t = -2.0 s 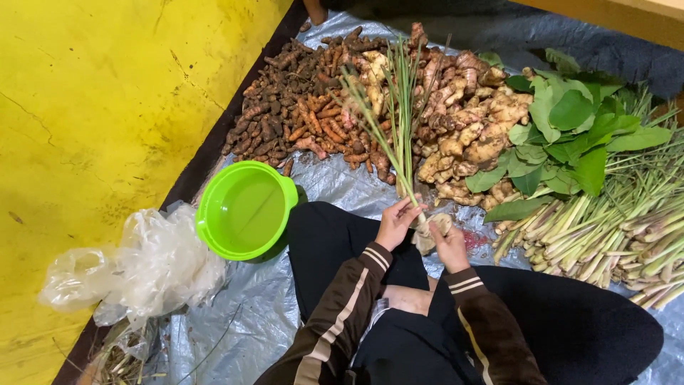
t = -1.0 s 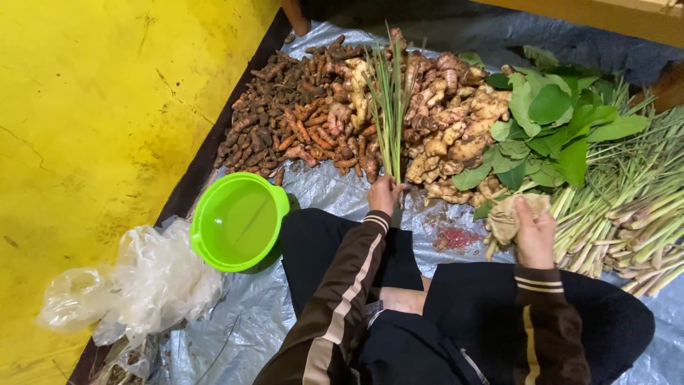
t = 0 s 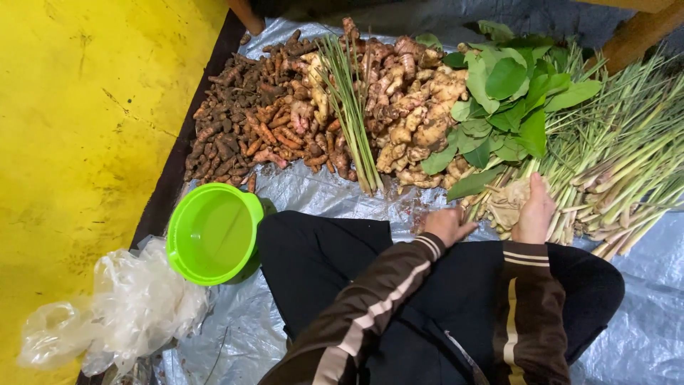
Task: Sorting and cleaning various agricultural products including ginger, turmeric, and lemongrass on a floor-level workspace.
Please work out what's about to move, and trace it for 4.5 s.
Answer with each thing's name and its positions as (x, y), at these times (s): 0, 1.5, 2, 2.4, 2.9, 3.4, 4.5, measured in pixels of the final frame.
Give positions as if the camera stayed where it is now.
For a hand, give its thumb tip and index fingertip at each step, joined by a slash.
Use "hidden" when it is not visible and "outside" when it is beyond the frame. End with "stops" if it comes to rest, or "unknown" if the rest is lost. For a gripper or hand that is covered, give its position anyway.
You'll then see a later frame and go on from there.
beige wiping cloth: (509, 203) (483, 204) (439, 198) (405, 212) (413, 220) (433, 209) (407, 209)
lemongrass stalk: hidden (452, 186) (429, 99) (439, 141) (477, 148) (484, 157) (467, 136)
left hand: (473, 225)/(456, 223) (375, 220)/(380, 223) (381, 203)/(382, 187) (397, 219)/(392, 201) (405, 229)/(402, 214) (405, 225)/(409, 214) (393, 210)/(395, 205)
right hand: (537, 172)/(530, 177) (511, 172)/(496, 181) (426, 217)/(430, 196) (407, 217)/(403, 207) (402, 211)/(410, 223) (426, 194)/(434, 202) (406, 210)/(404, 209)

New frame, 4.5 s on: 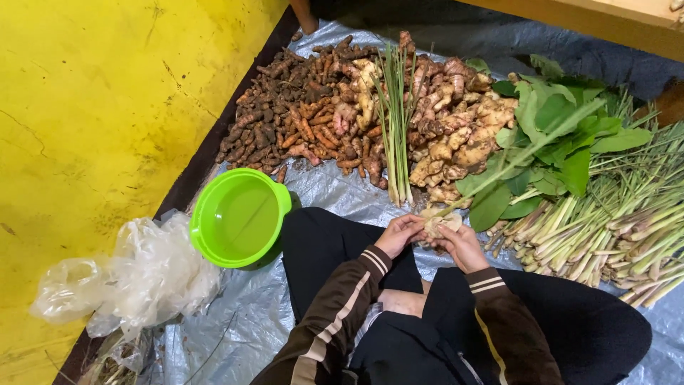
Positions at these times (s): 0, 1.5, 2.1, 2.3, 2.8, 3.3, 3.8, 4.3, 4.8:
beige wiping cloth: (439, 225) (443, 226) (433, 232) (436, 234) (463, 224) (489, 226) (526, 232) (589, 243) (579, 240)
lemongrass stalk: (513, 163) (448, 140) (402, 147) (403, 151) (398, 130) (394, 123) (396, 122) hidden hidden
left hand: (422, 224)/(424, 219) (446, 217)/(436, 206) (427, 200)/(431, 195) (427, 203)/(433, 196) (405, 189)/(397, 181) (405, 181)/(395, 178) (405, 176)/(396, 168) (534, 260)/(528, 252) (533, 252)/(535, 247)
right hand: (439, 226)/(436, 224) (430, 232)/(438, 231) (442, 218)/(442, 225) (442, 214)/(444, 229) (452, 225)/(476, 210) (495, 212)/(493, 210) (548, 213)/(542, 213) (624, 227)/(613, 222) (613, 226)/(604, 223)

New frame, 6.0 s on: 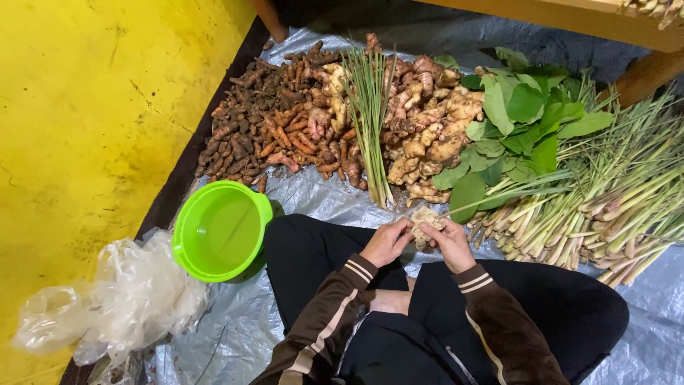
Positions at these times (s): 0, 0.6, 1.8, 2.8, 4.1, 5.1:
beige wiping cloth: (425, 225) (475, 202) (420, 227) (411, 239) (428, 224) (461, 216)
lemongrass stalk: (500, 197) (506, 191) (487, 170) (382, 150) (475, 153) (393, 128)
left hand: (413, 235)/(413, 230) (403, 226)/(408, 228) (409, 224)/(407, 225) (407, 215)/(414, 210) (419, 233)/(419, 226) (389, 194)/(386, 190)
right hand: (420, 225)/(426, 227) (475, 195)/(481, 206) (414, 226)/(421, 229) (411, 234)/(409, 229) (425, 220)/(427, 216) (482, 200)/(475, 200)

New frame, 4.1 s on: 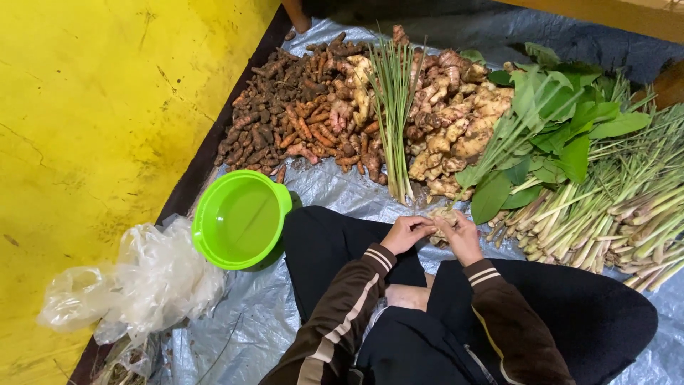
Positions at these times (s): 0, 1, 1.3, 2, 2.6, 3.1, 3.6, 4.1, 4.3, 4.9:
beige wiping cloth: (444, 222) (477, 215) (477, 216) (578, 229) (579, 235) (538, 215) (456, 220) (446, 217) (440, 220) (442, 230)
lemongrass stalk: (498, 152) (413, 122) (408, 119) (417, 128) (417, 128) hidden hidden hidden hidden hidden
lemongrass stalk: hidden hidden hidden hidden (578, 198) (567, 193) (492, 161) (514, 163) (507, 157) (522, 164)
left hand: (434, 230)/(435, 224) (404, 190)/(402, 186) (407, 192)/(401, 190) (475, 227)/(472, 227) (551, 254)/(543, 242) (473, 215)/(478, 215) (407, 207)/(414, 200) (427, 223)/(431, 214) (425, 221)/(428, 216) (431, 233)/(436, 232)
right hand: (441, 218)/(443, 214) (500, 200)/(494, 200) (500, 200)/(493, 201) (617, 212)/(603, 208) (627, 220)/(612, 211) (550, 207)/(563, 194) (451, 227)/(462, 202) (459, 222)/(459, 207) (442, 222)/(440, 210) (434, 223)/(441, 226)

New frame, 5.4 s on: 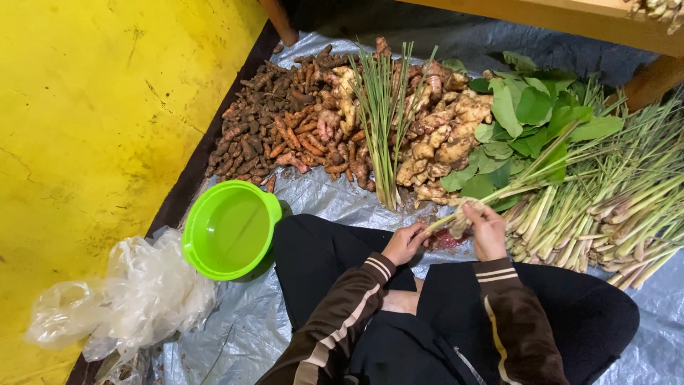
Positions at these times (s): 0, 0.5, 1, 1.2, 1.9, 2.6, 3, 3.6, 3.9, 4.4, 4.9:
beige wiping cloth: (464, 216) (468, 212) (425, 228) (425, 231) (418, 237) (422, 236) (447, 225) (475, 219) (485, 213) (446, 230) (436, 236)
lemongrass stalk: (513, 186) (516, 189) (506, 163) (489, 154) (407, 141) (382, 145) (381, 140) (376, 131) (375, 131) hidden hidden
lemongrass stalk: hidden hidden hidden hidden (527, 187) (527, 187) (527, 187) (527, 187) (527, 187) (516, 186) (510, 191)
left hand: (427, 233)/(432, 233) (415, 221)/(421, 238) (416, 222)/(418, 241) (418, 221)/(416, 220) (419, 216)/(419, 209) (416, 216)/(414, 213) (402, 203)/(398, 199) (397, 196)/(387, 190) (395, 197)/(389, 195) (442, 201)/(444, 201) (434, 211)/(438, 208)
right hand: (464, 204)/(468, 204) (475, 200)/(477, 195) (419, 228)/(426, 228) (422, 227)/(429, 227) (417, 231)/(416, 224) (420, 225)/(421, 225) (461, 207)/(454, 210) (496, 203)/(495, 202) (505, 194)/(503, 196) (445, 212)/(448, 214) (431, 221)/(432, 218)

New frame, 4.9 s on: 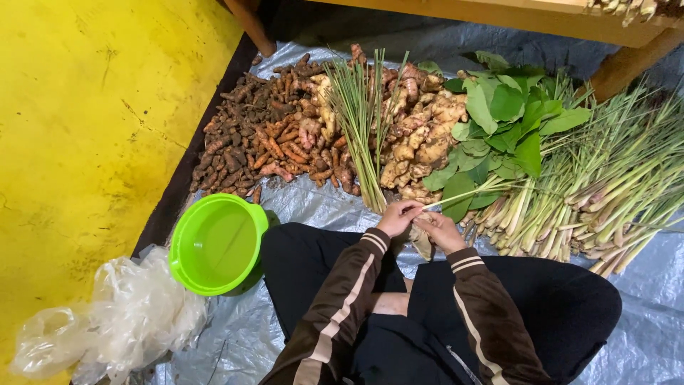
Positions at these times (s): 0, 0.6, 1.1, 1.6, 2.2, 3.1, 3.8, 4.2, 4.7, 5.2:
beige wiping cloth: (423, 235) (413, 218) (413, 211) (424, 212) (464, 194) (413, 215) (416, 216) (408, 227) (407, 225) (472, 214)
lemongrass stalk: (492, 186) (422, 150) (449, 158) (485, 169) (489, 187) (472, 159) (466, 161) (414, 157) (365, 152) (364, 136)
left hand: (420, 210)/(423, 207) (386, 205)/(391, 195) (401, 216)/(402, 210) (410, 225)/(410, 223) (407, 226)/(409, 219) (409, 226)/(405, 216) (407, 224)/(406, 219) (401, 213)/(399, 207) (398, 197)/(393, 193) (390, 192)/(381, 190)
right hand: (417, 221)/(419, 217) (409, 222)/(417, 199) (426, 207)/(419, 211) (426, 210)/(429, 203) (471, 194)/(475, 188) (411, 215)/(413, 212) (417, 213)/(419, 208) (408, 222)/(411, 214) (418, 217)/(413, 209) (484, 198)/(484, 192)

